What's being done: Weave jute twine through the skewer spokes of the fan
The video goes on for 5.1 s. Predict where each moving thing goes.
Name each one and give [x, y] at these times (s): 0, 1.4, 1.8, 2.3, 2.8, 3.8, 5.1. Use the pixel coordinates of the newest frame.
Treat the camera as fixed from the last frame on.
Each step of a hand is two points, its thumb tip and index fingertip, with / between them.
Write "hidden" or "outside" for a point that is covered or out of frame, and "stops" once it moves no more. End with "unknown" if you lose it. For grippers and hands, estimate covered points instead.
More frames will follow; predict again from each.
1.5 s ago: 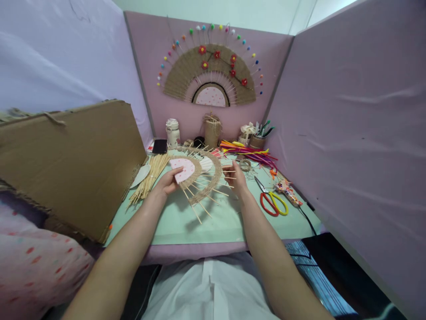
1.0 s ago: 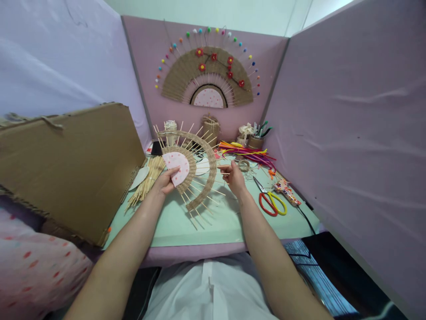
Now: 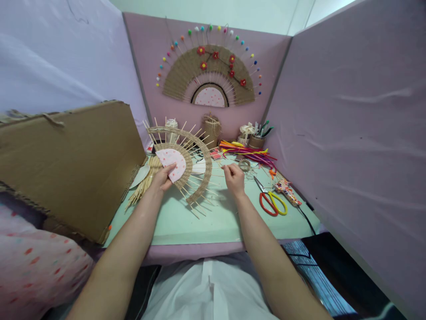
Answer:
unfinished fan with skewer spokes: [186, 162] [182, 158] [180, 155] [178, 154] [184, 156] [183, 151] [179, 145]
left hand: [177, 165]/[177, 159] [173, 162]/[173, 155] [172, 161]/[167, 153] [169, 160]/[165, 152] [176, 163]/[177, 157] [189, 173]/[194, 169] [192, 164]/[193, 161]
right hand: [225, 166]/[221, 171] [215, 172]/[212, 174] [217, 170]/[215, 173] [218, 172]/[215, 176] [211, 179]/[208, 178] [214, 176]/[211, 175] [221, 177]/[217, 176]

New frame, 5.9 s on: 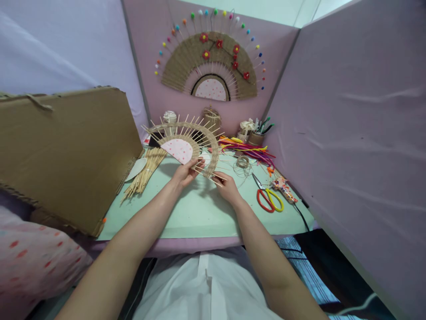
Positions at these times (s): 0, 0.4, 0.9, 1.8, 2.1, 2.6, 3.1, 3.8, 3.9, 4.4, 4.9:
unfinished fan with skewer spokes: [187, 144] [191, 149] [180, 145] [184, 146] [188, 147] [183, 146] [188, 146] [199, 154] [199, 156] [200, 166] [199, 167]
jute twine: [223, 172] [225, 172] [221, 170] [222, 177] [225, 176] [226, 175] [228, 175] [232, 175] stops
left hand: [197, 160]/[199, 157] [206, 165]/[210, 163] [196, 161]/[201, 158] [202, 163]/[206, 159] [203, 165]/[207, 161] [203, 166]/[205, 162] [205, 168]/[207, 165] [211, 172]/[216, 169] [211, 174]/[216, 170] [215, 180]/[222, 181] [214, 182]/[221, 180]
right hand: [213, 178]/[208, 176] [216, 177]/[208, 172] [215, 177]/[208, 171] [214, 186]/[208, 183] [219, 182]/[214, 183] [224, 179]/[225, 185] [225, 178]/[227, 184] [225, 178]/[227, 185] [226, 177]/[226, 183] [225, 179]/[225, 184] [224, 181]/[224, 185]

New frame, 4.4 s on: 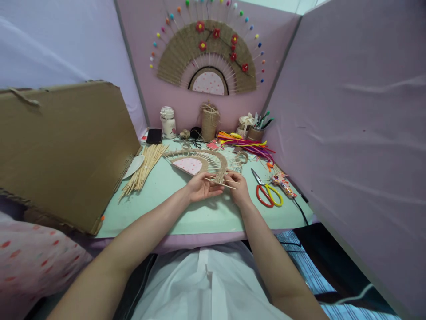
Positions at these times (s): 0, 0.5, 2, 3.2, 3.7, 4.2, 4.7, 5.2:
unfinished fan with skewer spokes: [198, 163] [197, 164] [196, 163] [207, 156] [205, 156] [202, 153] [202, 149] [213, 160]
jute twine: [232, 170] [232, 170] [233, 171] [237, 172] [237, 172] [237, 172] [238, 172] [242, 168]
left hand: [213, 176]/[221, 177] [212, 178]/[220, 176] [210, 179]/[215, 169] [207, 185]/[218, 166] [206, 186]/[218, 164] [203, 184]/[215, 163] [197, 185]/[211, 164] [208, 193]/[224, 174]
right hand: [224, 175]/[223, 180] [222, 177]/[223, 181] [230, 174]/[231, 178] [232, 176]/[232, 181] [232, 176]/[233, 182] [236, 175]/[238, 179] [239, 174]/[239, 176] [239, 175]/[238, 172]

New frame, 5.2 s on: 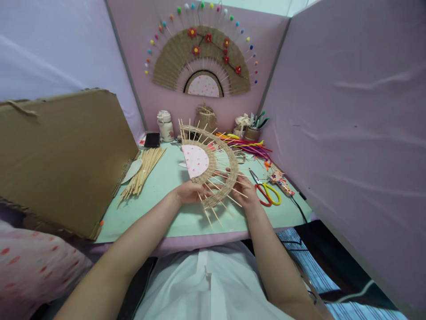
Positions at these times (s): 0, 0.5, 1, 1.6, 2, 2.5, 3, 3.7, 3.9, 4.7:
unfinished fan with skewer spokes: [209, 162] [216, 168] [210, 162] [195, 167] [191, 167] [191, 168] [195, 169] [191, 168] [191, 168] [192, 174]
jute twine: [238, 169] [238, 171] [239, 172] [227, 178] stops
left hand: [205, 195]/[220, 175] [204, 174]/[215, 173] [198, 169]/[202, 164] [182, 171]/[186, 168] [180, 170]/[182, 169] [180, 170]/[182, 168] [184, 173]/[187, 172] [179, 170]/[182, 169] [179, 170]/[182, 169] [180, 175]/[184, 173]
right hand: [236, 175]/[234, 173] [239, 174]/[238, 170] [235, 173]/[236, 176] [219, 185]/[225, 188] [221, 184]/[225, 180] [220, 185]/[224, 185] [221, 184]/[226, 188] [226, 180]/[231, 182] [226, 180]/[230, 182] [222, 183]/[226, 186]

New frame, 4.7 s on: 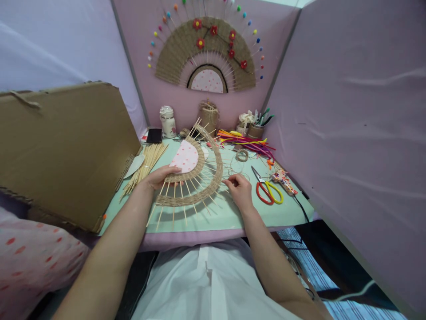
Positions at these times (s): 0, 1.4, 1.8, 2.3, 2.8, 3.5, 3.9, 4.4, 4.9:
unfinished fan with skewer spokes: [194, 171] [185, 173] [186, 174] [189, 179] [194, 182] [189, 158] [192, 169] stops
left hand: [183, 171]/[186, 169] [170, 173]/[176, 173] [170, 174]/[174, 177] [175, 180]/[180, 180] [180, 184]/[186, 174] [194, 180]/[194, 162] [202, 178]/[199, 172] [199, 184]/[201, 177] [196, 186]/[200, 179]
right hand: [225, 180]/[229, 183] [227, 178]/[228, 180] [229, 178]/[229, 181] [225, 179]/[228, 183] [227, 181]/[228, 184] [223, 175]/[224, 179] [217, 180]/[218, 184] [216, 183]/[217, 187] [224, 182]/[226, 185]

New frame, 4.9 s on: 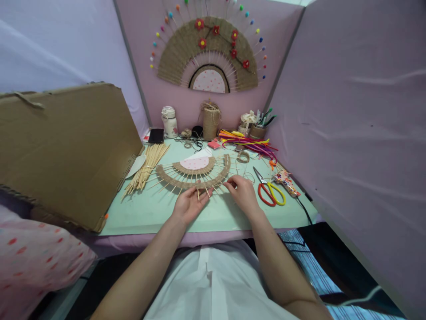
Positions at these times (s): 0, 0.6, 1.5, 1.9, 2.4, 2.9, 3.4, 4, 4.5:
left hand: [197, 187]/[201, 180] [197, 185]/[203, 180] [196, 186]/[202, 181] [198, 188]/[204, 182] [197, 187]/[202, 183] [197, 187]/[202, 183] [199, 188]/[202, 186] [203, 165]/[202, 160] [203, 166]/[200, 164]
right hand: [226, 183]/[228, 187] [227, 187]/[230, 192] [229, 185]/[231, 188] [226, 180]/[228, 183] [235, 181]/[237, 185] [239, 180]/[239, 183] [232, 173]/[232, 175] stops

